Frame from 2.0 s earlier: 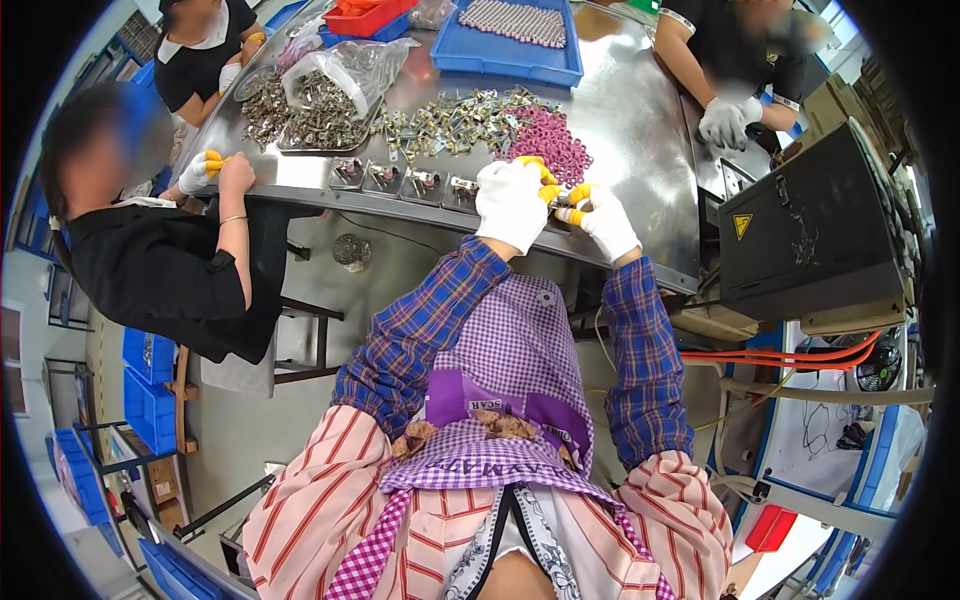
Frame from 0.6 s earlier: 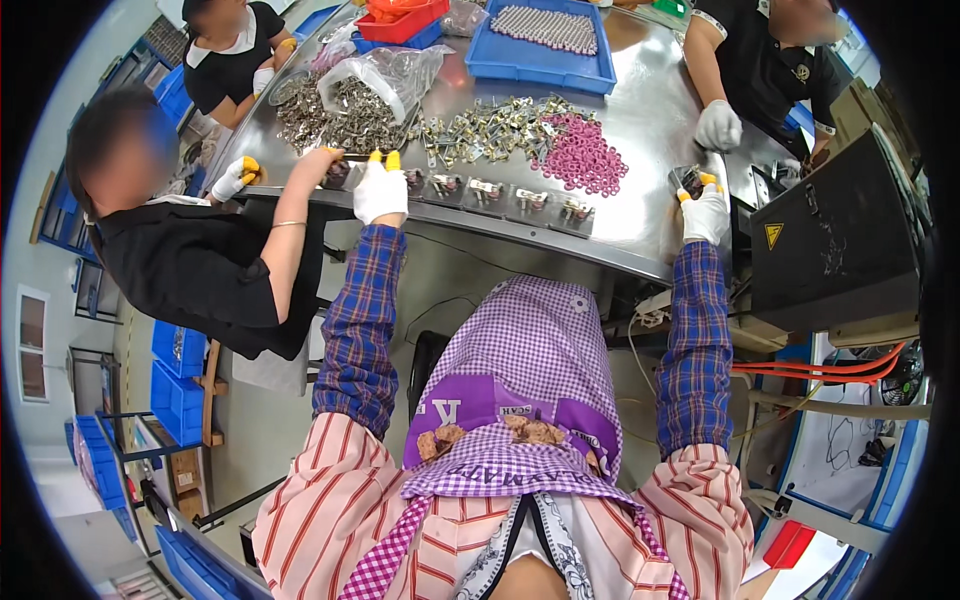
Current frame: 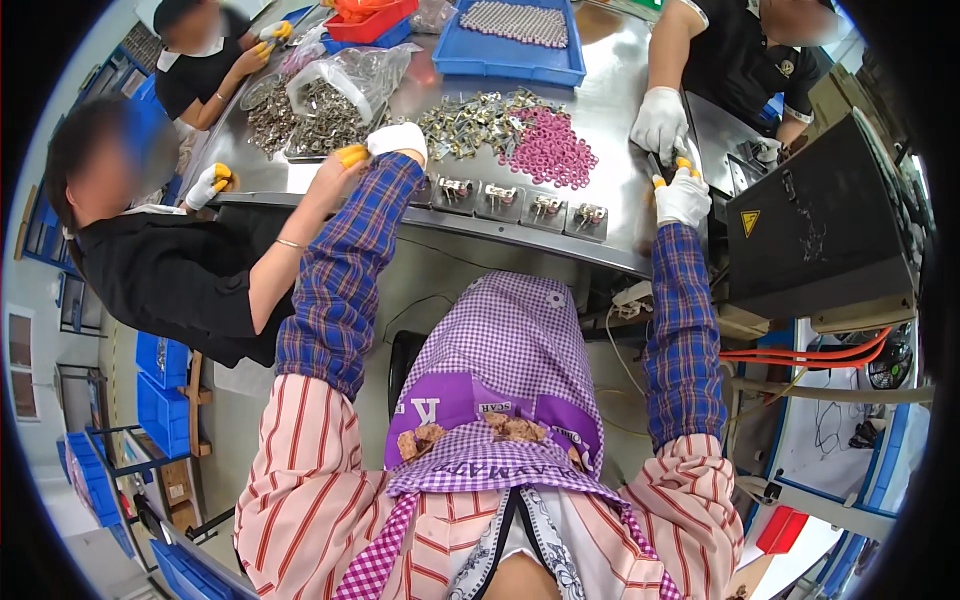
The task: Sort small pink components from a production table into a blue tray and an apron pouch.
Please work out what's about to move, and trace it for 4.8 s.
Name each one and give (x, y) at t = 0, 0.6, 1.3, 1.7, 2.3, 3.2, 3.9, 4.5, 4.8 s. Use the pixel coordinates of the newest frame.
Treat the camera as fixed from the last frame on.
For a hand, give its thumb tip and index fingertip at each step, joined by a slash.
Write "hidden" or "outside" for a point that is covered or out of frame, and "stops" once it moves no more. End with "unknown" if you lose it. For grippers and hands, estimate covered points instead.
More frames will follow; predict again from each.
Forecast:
square metal assembly jig: (588, 220) (588, 220) (593, 222) (599, 231) (664, 168) (674, 163) (699, 167) hidden hidden
left hand: (406, 139)/(400, 144) (448, 120)/(446, 115) (585, 194)/(576, 191) (590, 203)/(581, 189) (449, 139)/(444, 143) (522, 308)/(532, 299) (495, 299)/(511, 286) (479, 298)/(474, 291) (448, 255)/(441, 248)
right hand: (666, 180)/(686, 171) (605, 188)/(607, 173) (599, 224)/(600, 209) (597, 238)/(602, 210) (663, 181)/(678, 168) (666, 176)/(682, 163) (680, 174)/(696, 160) (615, 321)/(617, 316) (672, 325)/(671, 320)

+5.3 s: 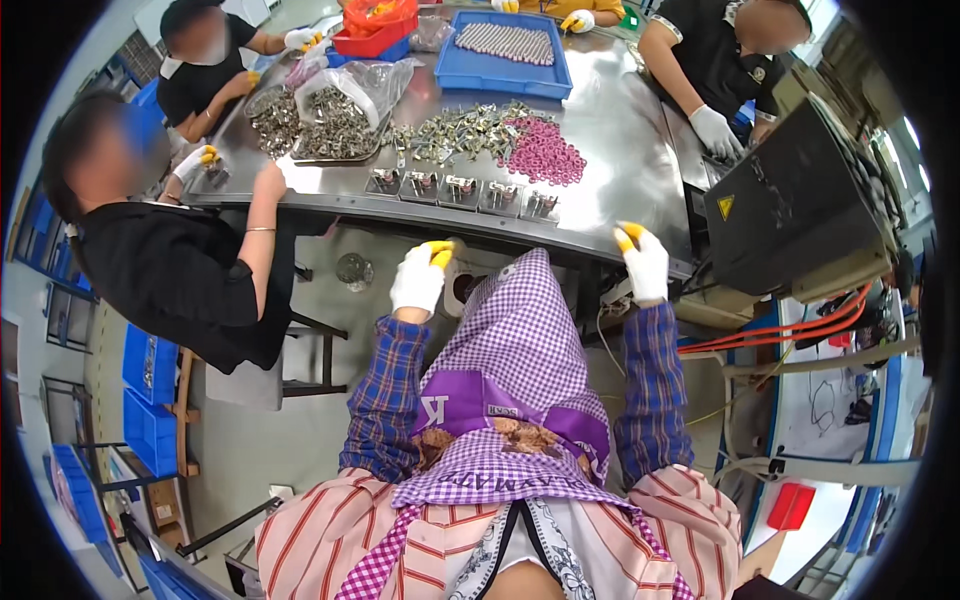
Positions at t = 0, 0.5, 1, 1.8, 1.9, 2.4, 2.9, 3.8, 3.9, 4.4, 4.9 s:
square metal assembly jig: (542, 207) (542, 207) (552, 208) (573, 221) (576, 223) (577, 224) (646, 181) (650, 174) (651, 166) hidden hidden
square metal assembly jig: (501, 198) (501, 198) (510, 202) hidden hidden hidden (527, 208) (536, 211) (545, 216) stops
square metal assembly jig: (459, 192) (459, 192) (469, 197) (484, 195) (484, 195) (484, 195) (484, 195) (495, 202) (505, 205) (512, 197) hidden
square metal assembly jig: (420, 187) (420, 187) (428, 190) (449, 190) (449, 190) (449, 190) (449, 190) (453, 196) (461, 199) (472, 192) hidden
square metal assembly jig: (384, 183) (384, 183) (391, 184) (410, 184) (410, 184) (410, 184) (412, 187) (413, 190) (421, 193) (425, 190) (432, 186)
square metal assembly jig: hidden hidden hidden hidden hidden hidden (357, 186) (379, 185) (385, 188) (395, 177) (395, 177)
left hand: (445, 261)/(440, 251) (359, 192)/(356, 182) (365, 179)/(359, 178) (561, 189)/(555, 183) (564, 195)/(557, 189) (554, 189)/(546, 176) (450, 154)/(444, 154) (352, 170)/(344, 171) (359, 169)/(353, 170) (470, 150)/(470, 140) (529, 183)/(528, 173)
right hand: (619, 237)/(623, 229) (587, 210)/(591, 202) (586, 198)/(587, 191) (580, 217)/(580, 201) (578, 218)/(578, 202) (584, 231)/(587, 206) (641, 185)/(658, 181) (639, 180)/(659, 174) (637, 181)/(659, 174) (582, 198)/(589, 189) (560, 212)/(562, 198)

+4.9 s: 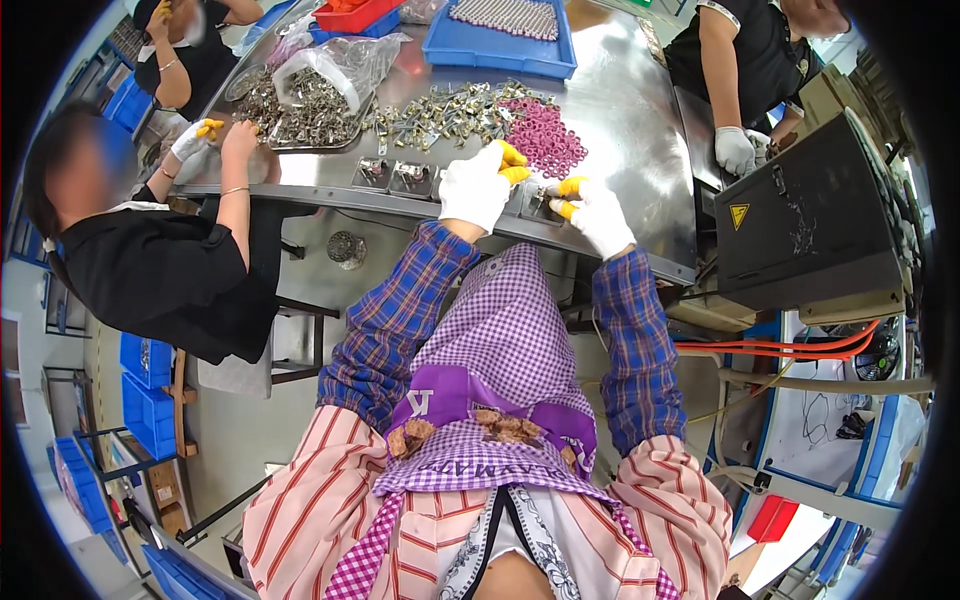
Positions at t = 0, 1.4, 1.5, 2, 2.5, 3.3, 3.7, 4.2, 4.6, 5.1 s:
square metal assembly jig: (545, 204) (652, 164) (652, 165) (652, 160) (691, 147) hidden hidden hidden hidden hidden
square metal assembly jig: hidden (532, 198) (559, 205) (576, 211) (576, 211) (575, 211) (585, 212) (587, 212) (590, 213) (641, 192)
square metal assembly jig: hidden (486, 190) (515, 195) (532, 202) stops
square metal assembly jig: (411, 180) (441, 183) (468, 186) (487, 191) stops
square metal assembly jig: (372, 174) (400, 177) (424, 179) (443, 183) stops
left hand: (520, 176)/(518, 164) (375, 162)/(367, 164) (398, 160)/(393, 159) (412, 142)/(410, 133) (568, 304)/(584, 300) (566, 306)/(581, 299) (571, 245)/(571, 232) (579, 199)/(564, 191) (571, 197)/(561, 187) (680, 322)/(705, 303)
right hand: (554, 206)/(557, 190) (648, 173)/(664, 167) (648, 173)/(665, 166) (644, 172)/(664, 167) (607, 158)/(617, 151) (598, 210)/(602, 195) (590, 216)/(591, 203) (588, 216)/(590, 200) (582, 224)/(588, 204) (635, 203)/(651, 188)

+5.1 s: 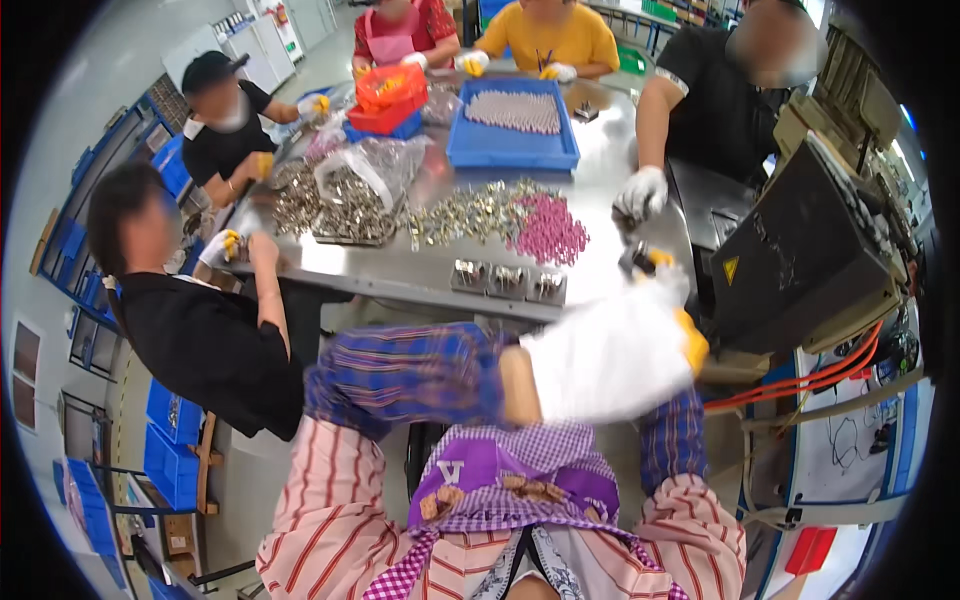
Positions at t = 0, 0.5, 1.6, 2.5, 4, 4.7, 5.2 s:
square metal assembly jig: (641, 259) (653, 233) hidden hidden hidden hidden hidden
square metal assembly jig: (546, 286) (546, 286) (565, 287) (576, 289) (577, 290) (658, 248) (661, 237)
square metal assembly jig: (507, 280) (507, 280) (527, 281) hidden hidden (556, 283) (556, 283)
square metal assembly jig: (470, 276) (470, 276) (489, 277) (507, 276) stops
left hand: (663, 367)/(682, 347) (656, 501)/(681, 484) (465, 255)/(457, 257) (541, 290)/(536, 271) (564, 274)/(553, 267) (480, 257)/(464, 250) (488, 233)/(475, 225)
right hand: (635, 270)/(648, 254) (643, 241)/(662, 229) (609, 270)/(614, 261) (588, 287)/(588, 277) (574, 299)/(577, 276) (649, 259)/(664, 244) (654, 246)/(673, 235)

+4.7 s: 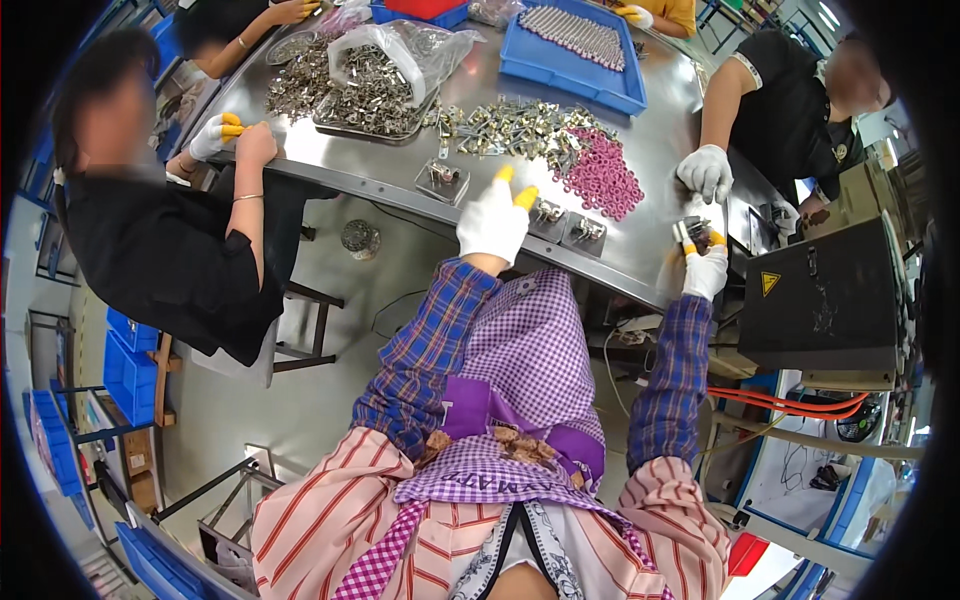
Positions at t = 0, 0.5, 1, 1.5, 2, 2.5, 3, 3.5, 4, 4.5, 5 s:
square metal assembly jig: (585, 234) (585, 234) (585, 234) (585, 234) (585, 234) (611, 244) (621, 246) (651, 238) (698, 213) (718, 202) hidden
left hand: (532, 190)/(511, 176) (537, 163)/(523, 149) (526, 154)/(517, 149) (522, 204)/(520, 191) (523, 195)/(517, 184) (597, 210)/(594, 196) (606, 220)/(602, 207) (573, 197)/(567, 180) (549, 156)/(537, 145) (530, 139)/(521, 136) (556, 215)/(550, 201)
right hand: (685, 243)/(704, 233) (693, 231)/(713, 227) (661, 221)/(664, 210) (636, 193)/(638, 193) (635, 237)/(642, 222) (621, 245)/(625, 231) (617, 246)/(624, 227) (647, 252)/(663, 232) (688, 220)/(705, 217) (697, 221)/(715, 217) (632, 223)/(638, 220)

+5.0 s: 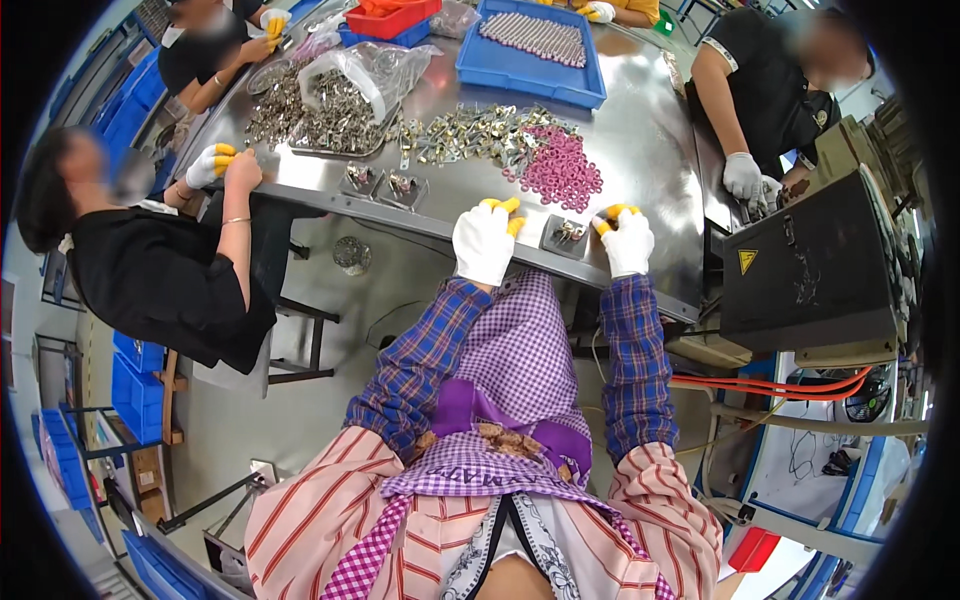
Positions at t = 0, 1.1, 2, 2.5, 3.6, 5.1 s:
square metal assembly jig: (566, 235) (583, 241) (667, 209) (666, 203) hidden hidden
square metal assembly jig: (401, 189) (401, 189) (439, 201) (584, 241) (584, 241) (594, 241)
square metal assembly jig: (360, 180) (360, 180) (405, 193) (534, 227) (534, 227) hidden
left hand: (517, 221)/(510, 208) (566, 219)/(563, 207) (384, 158)/(372, 164) (446, 133)/(417, 117) (465, 137)/(454, 117) (588, 221)/(586, 208)
right hand: (598, 220)/(606, 216) (575, 246)/(581, 224) (659, 213)/(679, 210) (659, 210)/(679, 208) (601, 213)/(600, 204) (588, 246)/(596, 226)

